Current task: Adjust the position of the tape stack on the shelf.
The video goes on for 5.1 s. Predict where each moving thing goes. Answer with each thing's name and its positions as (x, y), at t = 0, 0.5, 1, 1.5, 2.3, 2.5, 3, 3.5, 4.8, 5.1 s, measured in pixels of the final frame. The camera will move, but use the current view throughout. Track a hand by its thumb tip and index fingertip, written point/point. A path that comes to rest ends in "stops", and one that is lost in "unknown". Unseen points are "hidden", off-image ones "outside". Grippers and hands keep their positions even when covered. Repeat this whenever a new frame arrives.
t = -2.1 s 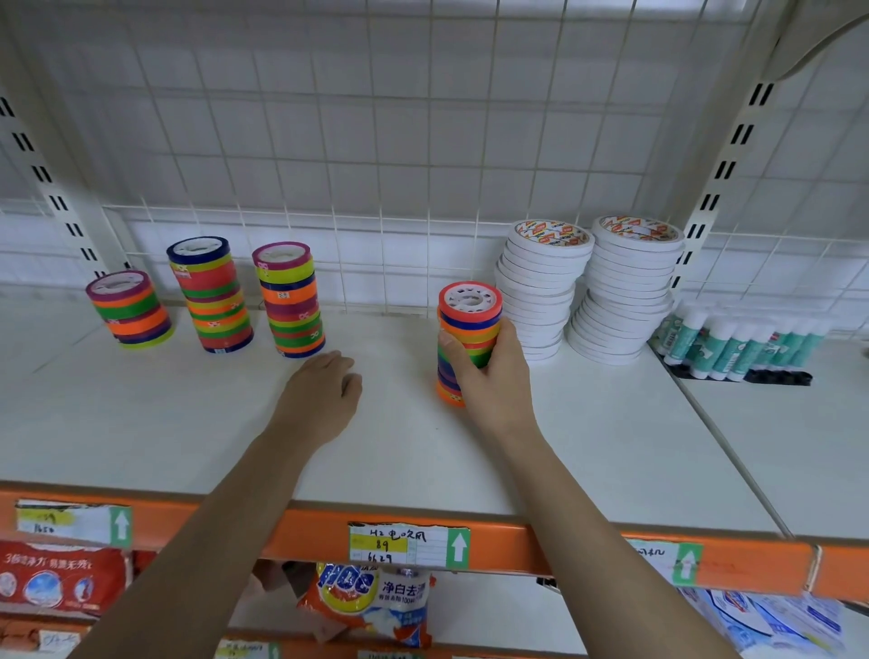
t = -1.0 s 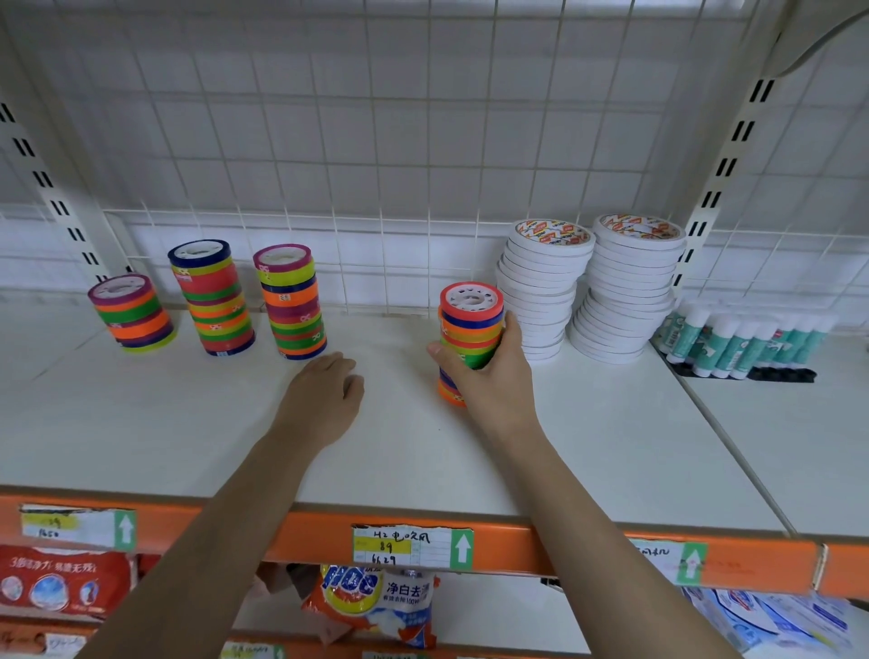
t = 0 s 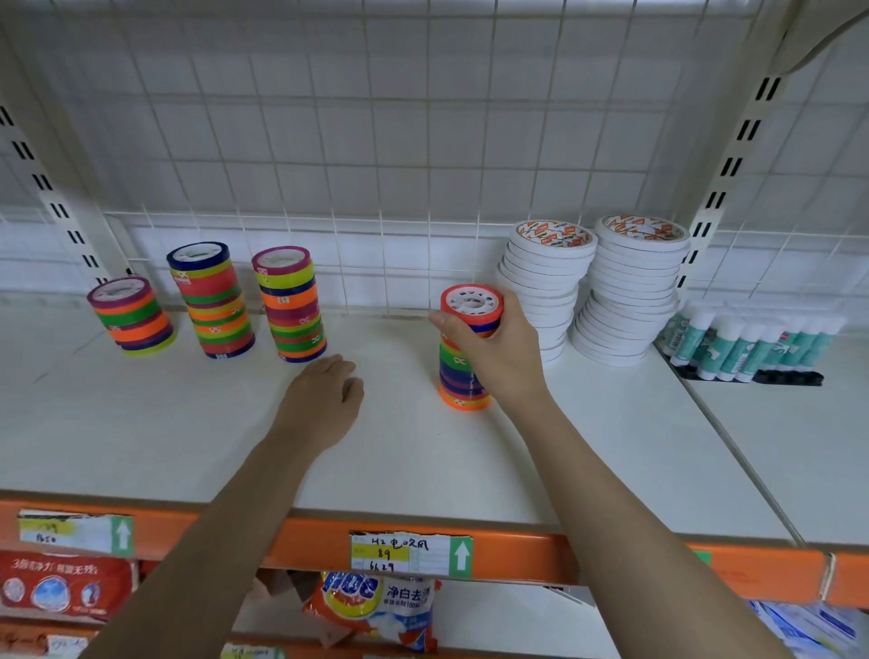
multicolored tape stack with red top: (470, 347) (466, 346) (468, 347) (468, 349) (472, 352) (471, 352) (471, 354) (470, 359) (472, 369) (470, 369)
right hand: (434, 315)/(471, 289) (426, 328)/(485, 273) (431, 336)/(478, 283) (441, 344)/(496, 281) (450, 345)/(483, 292) (451, 338)/(470, 303) (451, 349)/(477, 308) (438, 356)/(469, 310) (437, 398)/(458, 332) (442, 421)/(451, 359)

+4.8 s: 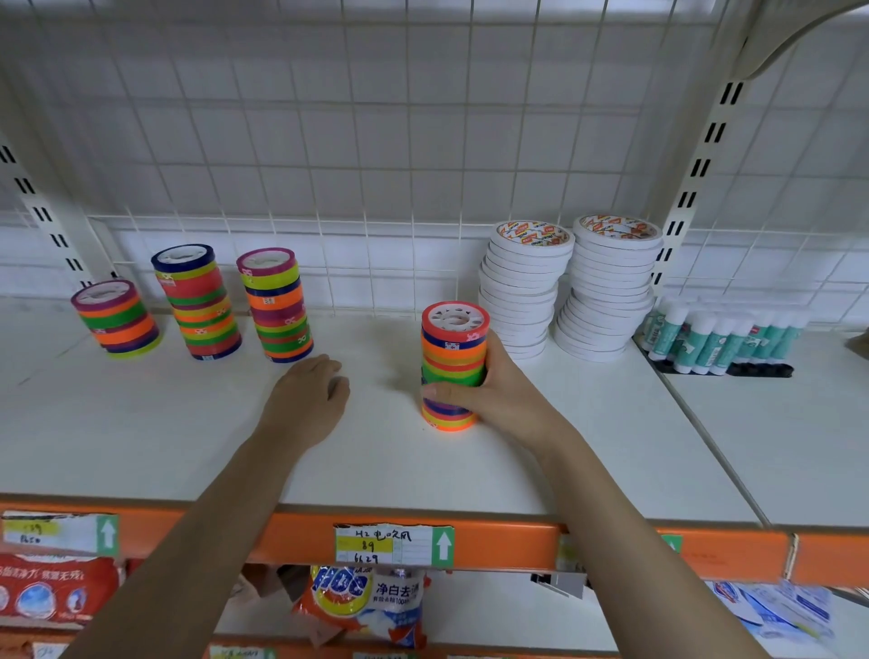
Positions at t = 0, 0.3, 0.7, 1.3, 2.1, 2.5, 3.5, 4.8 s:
multicolored tape stack with red top: (454, 365) (452, 366) (452, 365) (448, 365) (451, 366) (451, 366) (451, 365) (436, 363)
right hand: (419, 394)/(441, 330) (425, 416)/(434, 356) (435, 342)/(471, 284) (422, 325)/(457, 282) (417, 341)/(449, 302) (415, 352)/(448, 304) (424, 332)/(443, 303) (415, 421)/(440, 366)

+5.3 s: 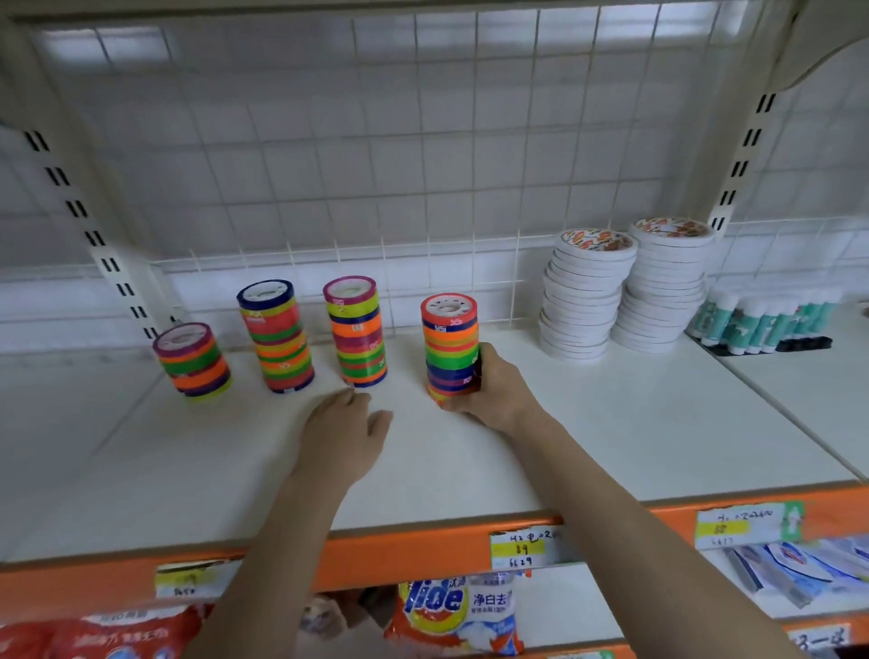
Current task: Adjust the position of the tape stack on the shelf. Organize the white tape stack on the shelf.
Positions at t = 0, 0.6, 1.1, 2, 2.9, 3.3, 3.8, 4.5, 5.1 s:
multicolored tape stack with red top: (452, 348) (432, 328) stops
white tape stack: (584, 294) (584, 294) (584, 294) (584, 294) (570, 312) (579, 325) stops
left hand: (385, 404)/(366, 389) (381, 403)/(362, 385) (381, 403)/(363, 386) (547, 354)/(530, 344) (527, 374)/(527, 369) (587, 399)/(544, 380) (593, 399)/(543, 372) (602, 385)/(543, 365) (602, 382)/(536, 363)
right hand: (439, 401)/(458, 355) (418, 379)/(442, 337) (415, 377)/(438, 336) (625, 357)/(626, 360) (608, 365)/(633, 375) (600, 395)/(591, 362) (596, 390)/(599, 364) (590, 392)/(608, 372) (605, 394)/(588, 365)

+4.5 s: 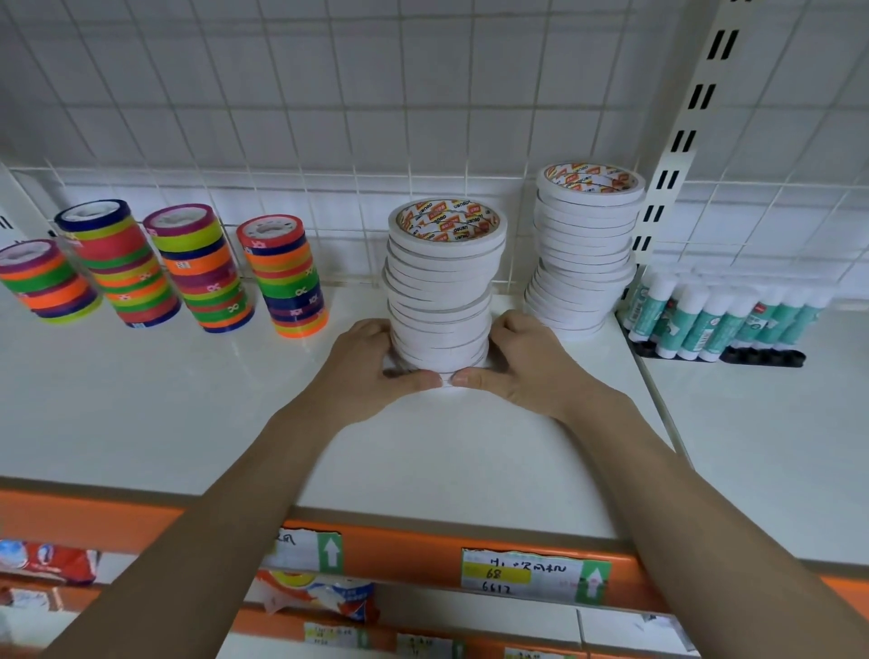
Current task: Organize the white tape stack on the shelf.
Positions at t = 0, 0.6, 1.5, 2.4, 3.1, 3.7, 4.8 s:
left hand: (449, 372)/(421, 337) (444, 370)/(406, 333) (429, 355)/(414, 311) (434, 355)/(420, 309) (419, 381)/(393, 362) (425, 380)/(396, 357) (432, 377)/(395, 337)
right hand: (444, 378)/(493, 357) (466, 383)/(468, 346) (463, 364)/(485, 341) (462, 362)/(468, 323) (467, 381)/(488, 375) (453, 388)/(481, 365) (447, 383)/(465, 360)

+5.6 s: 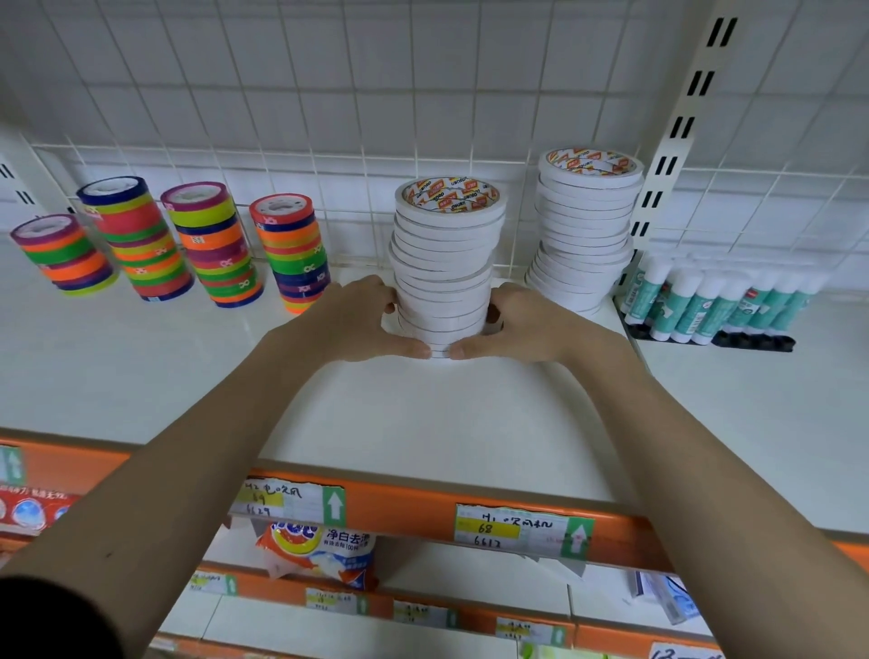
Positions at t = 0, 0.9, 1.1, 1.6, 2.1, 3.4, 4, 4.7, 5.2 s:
left hand: (436, 345)/(402, 296) (431, 333)/(408, 292) (428, 333)/(407, 295) (421, 317)/(396, 285) (423, 323)/(382, 295) (422, 331)/(405, 293) (425, 332)/(406, 304) (425, 346)/(391, 315) (429, 344)/(397, 304)
right hand: (444, 350)/(456, 322) (449, 338)/(450, 301) (450, 343)/(447, 301) (466, 318)/(486, 307) (462, 322)/(482, 309) (457, 340)/(477, 322) (459, 338)/(479, 331) (455, 347)/(478, 337) (466, 358)/(487, 336)

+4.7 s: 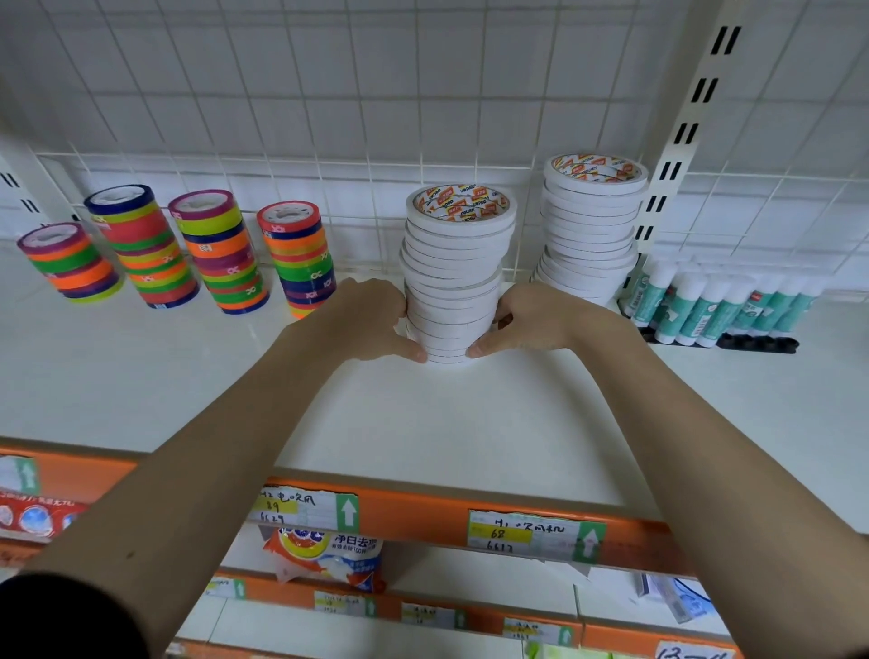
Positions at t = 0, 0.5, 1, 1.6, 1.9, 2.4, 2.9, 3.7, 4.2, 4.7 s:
left hand: (432, 352)/(397, 321) (437, 349)/(403, 309) (442, 348)/(404, 312) (425, 357)/(394, 348) (440, 363)/(400, 326) (437, 356)/(407, 331) (438, 359)/(400, 341) (441, 348)/(402, 294) (437, 323)/(392, 312) (440, 317)/(419, 295)
right hand: (463, 352)/(485, 341) (474, 363)/(495, 341) (474, 365)/(498, 341) (468, 362)/(499, 348) (465, 366)/(494, 353) (458, 367)/(491, 352) (461, 361)/(487, 346) (462, 352)/(488, 328) (461, 328)/(484, 303) (453, 330)/(468, 301)

